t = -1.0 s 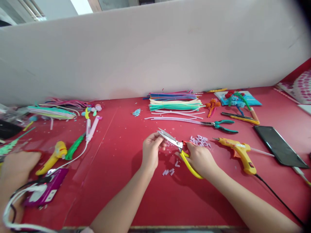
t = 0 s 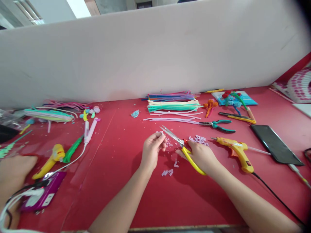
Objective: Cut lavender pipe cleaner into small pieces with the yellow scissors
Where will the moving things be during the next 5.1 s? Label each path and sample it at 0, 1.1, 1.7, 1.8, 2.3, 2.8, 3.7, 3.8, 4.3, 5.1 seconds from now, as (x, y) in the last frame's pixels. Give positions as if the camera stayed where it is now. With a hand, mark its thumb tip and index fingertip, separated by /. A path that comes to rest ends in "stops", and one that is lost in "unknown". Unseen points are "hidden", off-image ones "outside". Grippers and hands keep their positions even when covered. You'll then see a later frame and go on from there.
yellow-handled scissors: (183, 146) (182, 147) (180, 150) (180, 150) (180, 149) (183, 147) (190, 145) (190, 145) (199, 135) (190, 140)
short lavender pipe cleaner piece: (161, 133) (163, 134) (159, 133) (159, 133) (158, 132) (162, 133) (181, 149) (182, 149) hidden hidden
left hand: (164, 138)/(165, 138) (167, 139)/(166, 138) (162, 138)/(162, 138) (162, 137)/(162, 138) (161, 138)/(163, 138) (163, 138)/(163, 138) (181, 152)/(182, 153) (180, 150)/(183, 154) (170, 142)/(166, 151) (179, 164)/(179, 166)
right hand: (182, 150)/(190, 152) (180, 154)/(189, 152) (178, 154)/(186, 153) (178, 154)/(187, 154) (179, 154)/(187, 154) (183, 152)/(192, 151) (186, 150)/(188, 153) (185, 150)/(186, 152) (197, 140)/(199, 143) (193, 144)/(194, 145)

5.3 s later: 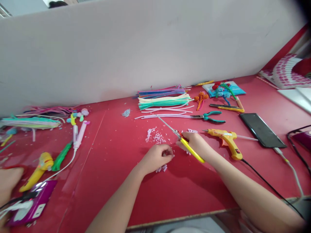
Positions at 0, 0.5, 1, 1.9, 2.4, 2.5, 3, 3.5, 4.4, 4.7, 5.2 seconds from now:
yellow-handled scissors: (181, 138) (180, 141) (175, 142) (172, 146) (172, 145) (172, 145) (177, 141) (182, 138) (173, 143) stops
short lavender pipe cleaner piece: (173, 155) (173, 147) (159, 135) (151, 132) (150, 131) (150, 131) (158, 134) (171, 145) (152, 131) stops
left hand: (172, 156)/(173, 157) (172, 150)/(172, 149) (159, 138)/(158, 138) (152, 136)/(153, 135) (153, 136)/(152, 135) (152, 136)/(153, 134) (158, 137)/(159, 138) (170, 146)/(172, 148) (155, 136)/(156, 136) (154, 136)/(154, 136) (153, 136)/(154, 135)
right hand: (181, 143)/(182, 145) (177, 148)/(178, 149) (173, 148)/(181, 146) (171, 149)/(180, 148) (173, 149)/(180, 148) (173, 150)/(180, 148) (174, 144)/(179, 147) (175, 145)/(176, 147) (172, 148)/(181, 147) stops

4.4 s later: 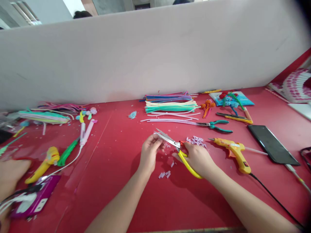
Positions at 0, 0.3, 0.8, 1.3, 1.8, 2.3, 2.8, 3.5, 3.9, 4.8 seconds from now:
yellow-handled scissors: (179, 149) (177, 150) (178, 151) (178, 150) (178, 151) (179, 152) (186, 146) (183, 143) (185, 145) (185, 146)
short lavender pipe cleaner piece: (158, 135) (156, 135) (157, 135) (157, 135) (157, 135) (158, 136) (170, 142) (175, 148) (177, 151) (167, 140)
left hand: (162, 140)/(162, 140) (160, 140)/(161, 140) (159, 140)/(161, 139) (159, 139)/(160, 139) (159, 139)/(159, 139) (159, 140)/(160, 141) (170, 146)/(171, 147) (174, 151)/(175, 153) (178, 155)/(177, 155) (168, 144)/(168, 143)
right hand: (178, 154)/(186, 154) (176, 155)/(185, 155) (176, 155)/(185, 156) (177, 155)/(187, 156) (176, 156)/(187, 157) (179, 156)/(187, 158) (182, 149)/(186, 152) (181, 150)/(180, 151) (182, 151)/(182, 153) (181, 151)/(187, 153)

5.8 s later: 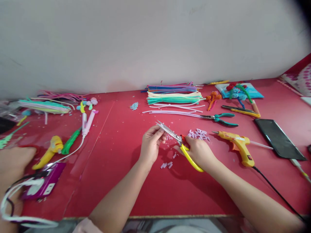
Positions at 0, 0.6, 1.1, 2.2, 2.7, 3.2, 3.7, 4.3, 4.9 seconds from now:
yellow-handled scissors: (181, 144) (181, 143) (192, 134) (181, 144) (180, 144) (180, 144) (180, 144) (189, 137) (198, 133)
short lavender pipe cleaner piece: (161, 126) (162, 126) (176, 137) (162, 127) (160, 127) (160, 126) (160, 126) (168, 131) (184, 141)
left hand: (163, 131)/(164, 130) (162, 131)/(163, 129) (175, 140)/(176, 140) (164, 132)/(163, 131) (162, 131)/(162, 131) (161, 130)/(162, 131) (161, 130)/(162, 131) (166, 133)/(167, 133) (176, 140)/(178, 143)
right hand: (179, 147)/(188, 149) (180, 146)/(189, 149) (185, 139)/(185, 142) (178, 149)/(186, 148) (178, 148)/(187, 149) (178, 147)/(186, 149) (177, 147)/(187, 150) (185, 140)/(190, 144) (189, 139)/(191, 143)

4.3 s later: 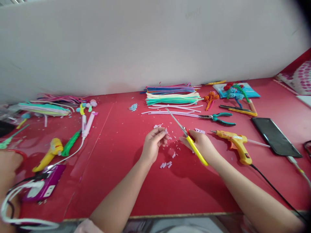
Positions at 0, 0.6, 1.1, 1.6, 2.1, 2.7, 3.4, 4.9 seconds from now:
yellow-handled scissors: (188, 137) (195, 132) (192, 134) (199, 129) (196, 130) (183, 141) (185, 138) (180, 142)
short lavender pipe cleaner piece: (166, 131) (182, 140) (178, 141) hidden hidden hidden hidden hidden
short lavender pipe cleaner piece: (173, 155) (173, 155) (173, 155) (173, 155) (174, 155) (177, 148) (175, 143) (159, 127)
left hand: (165, 133)/(166, 133) (175, 139)/(176, 142) (176, 142)/(176, 144) (171, 140)/(171, 142) (172, 155)/(173, 158) (174, 149)/(175, 149) (175, 143)/(175, 144) (161, 132)/(161, 131)
right hand: (183, 140)/(188, 143) (187, 138)/(189, 142) (185, 141)/(188, 146) (196, 135)/(200, 139) (194, 133)/(199, 136) (182, 147)/(182, 149) (182, 144)/(185, 146) (180, 145)/(188, 144)

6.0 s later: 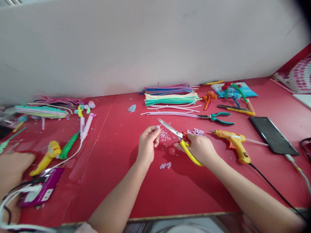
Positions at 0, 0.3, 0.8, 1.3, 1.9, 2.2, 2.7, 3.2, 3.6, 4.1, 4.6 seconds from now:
yellow-handled scissors: (181, 139) (185, 137) (189, 137) (179, 142) (179, 143) (179, 143) (180, 143) (190, 135) (190, 135) (188, 139) (179, 142)
short lavender pipe cleaner piece: (159, 127) (171, 133) (180, 145) (161, 128) (158, 128) (158, 128) (159, 128) (175, 138) (175, 139) (178, 145) (159, 128)
left hand: (160, 131)/(159, 131) (171, 137)/(171, 137) (180, 147)/(180, 148) (161, 133)/(160, 131) (160, 133)/(159, 131) (160, 133)/(160, 132) (160, 132)/(160, 132) (174, 141)/(175, 142) (174, 141)/(175, 142) (180, 147)/(180, 147) (161, 133)/(161, 133)
right hand: (181, 144)/(189, 145) (180, 142)/(183, 145) (183, 144)/(184, 146) (178, 147)/(186, 145) (177, 147)/(186, 148) (178, 147)/(187, 148) (179, 147)/(188, 149) (182, 141)/(182, 143) (184, 142)/(181, 142) (183, 144)/(183, 145) (178, 147)/(186, 145)

